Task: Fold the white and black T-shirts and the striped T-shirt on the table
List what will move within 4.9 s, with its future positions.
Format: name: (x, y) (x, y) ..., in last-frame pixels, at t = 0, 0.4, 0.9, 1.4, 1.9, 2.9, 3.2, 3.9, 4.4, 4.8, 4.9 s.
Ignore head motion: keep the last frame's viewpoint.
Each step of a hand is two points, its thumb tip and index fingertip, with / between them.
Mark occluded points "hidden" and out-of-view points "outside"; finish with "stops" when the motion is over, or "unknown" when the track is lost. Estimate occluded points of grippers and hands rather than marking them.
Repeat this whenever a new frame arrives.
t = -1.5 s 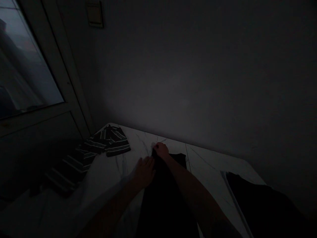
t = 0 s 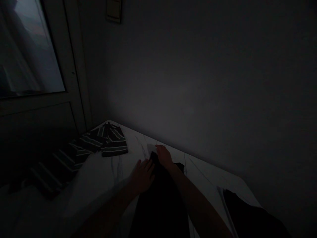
black T-shirt: (162, 205) (163, 205) (160, 209) (162, 206) (162, 202) (162, 199) (162, 199) (162, 201) (162, 192) (165, 197) (166, 202)
left hand: (155, 175)/(156, 165) (155, 174)/(155, 166) (169, 184)/(172, 173) (184, 187)/(183, 176) (183, 187)/(182, 176) (182, 187)/(182, 176) (183, 188)/(182, 176) (168, 172)/(169, 163) (165, 159)/(164, 151) (157, 170)/(159, 161) (150, 190)/(156, 179)
right hand: (157, 150)/(154, 148) (152, 164)/(151, 155) (188, 170)/(185, 164) (182, 162)/(182, 162) (181, 164)/(180, 163) (179, 163)/(178, 163) (178, 162)/(178, 162) (180, 169)/(178, 163) (176, 165)/(177, 157) (176, 171)/(176, 160) (167, 190)/(166, 175)

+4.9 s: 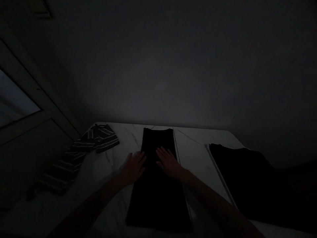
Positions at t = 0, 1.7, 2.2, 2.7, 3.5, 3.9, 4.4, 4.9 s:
black T-shirt: (158, 171) (160, 191) (159, 173) (158, 171) stops
left hand: (144, 166)/(147, 156) outside (147, 150)/(145, 151) (143, 145)/(143, 149) (156, 161)/(156, 151) (155, 157)/(155, 148) (170, 159)/(174, 152) (180, 164)/(181, 154)
right hand: (157, 162)/(155, 151) outside (175, 151)/(174, 153) (176, 148)/(176, 151) (167, 156)/(166, 148) (164, 159)/(165, 148) (188, 162)/(186, 162) (183, 188)/(184, 191)

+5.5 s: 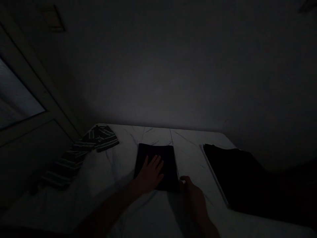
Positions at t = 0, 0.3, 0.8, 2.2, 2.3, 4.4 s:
black T-shirt: (157, 167) (159, 166) (159, 169) (156, 166) (155, 168) (194, 153)
left hand: (164, 175)/(165, 162) (154, 189)/(153, 173) (155, 195)/(155, 176) (157, 176)/(159, 164) (158, 178)/(160, 166) (207, 140)/(205, 137)
right hand: (180, 181)/(178, 179) (144, 163)/(140, 158) (137, 157)/(137, 147) (160, 180)/(161, 165) (160, 182)/(161, 166) (228, 151)/(224, 148)

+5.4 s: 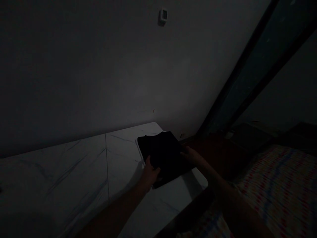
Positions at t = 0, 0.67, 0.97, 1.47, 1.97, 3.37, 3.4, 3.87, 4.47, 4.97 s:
black T-shirt: (164, 157) (161, 158) (148, 159) stops
striped T-shirt: outside outside outside outside outside (68, 181) (68, 181) (73, 177) (52, 217) (67, 200)
left hand: (161, 168)/(150, 157) (167, 155)/(163, 146) (160, 152)/(157, 143) outside outside (8, 182)/(7, 184) (9, 187)/(7, 187) outside/(23, 232) (5, 237)/(15, 218) (3, 210)/(18, 204)
right hand: (181, 152)/(180, 150) (164, 150)/(163, 143) unknown

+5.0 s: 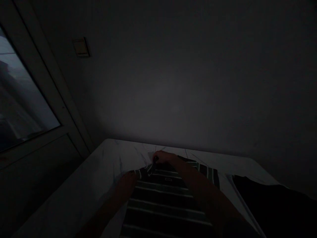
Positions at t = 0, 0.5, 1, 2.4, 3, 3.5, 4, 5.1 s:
striped T-shirt: (167, 202) (166, 194) (168, 193) (174, 207) (167, 211) (168, 205) (168, 196) (168, 196)
left hand: (134, 178)/(138, 178) (127, 159)/(127, 155) (147, 158)/(150, 153) (150, 232)/(154, 209) outside/(115, 235) (119, 197)/(123, 188) (135, 164)/(136, 157) (146, 157)/(147, 151)
right hand: (158, 163)/(153, 161) (156, 156)/(155, 152) (183, 152)/(182, 151) (195, 197)/(194, 180) (149, 166)/(151, 164) (135, 170)/(137, 161) (136, 203)/(141, 184) (157, 157)/(159, 148)

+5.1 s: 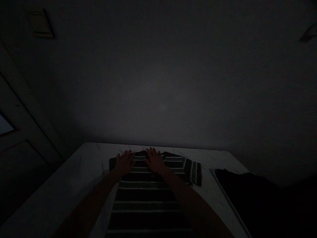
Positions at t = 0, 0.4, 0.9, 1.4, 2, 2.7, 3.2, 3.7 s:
striped T-shirt: (151, 193) (151, 193) (151, 193) (151, 193) (160, 209) (163, 216) (169, 223) (170, 233)
left hand: (133, 160)/(134, 154) (159, 162)/(160, 155) (192, 200)/(195, 186) outside (210, 208)/(212, 196) (214, 222)/(214, 203) outside outside
right hand: (145, 159)/(147, 150) (176, 164)/(176, 156) (193, 171)/(193, 162) (198, 174)/(197, 164) outside outside unknown

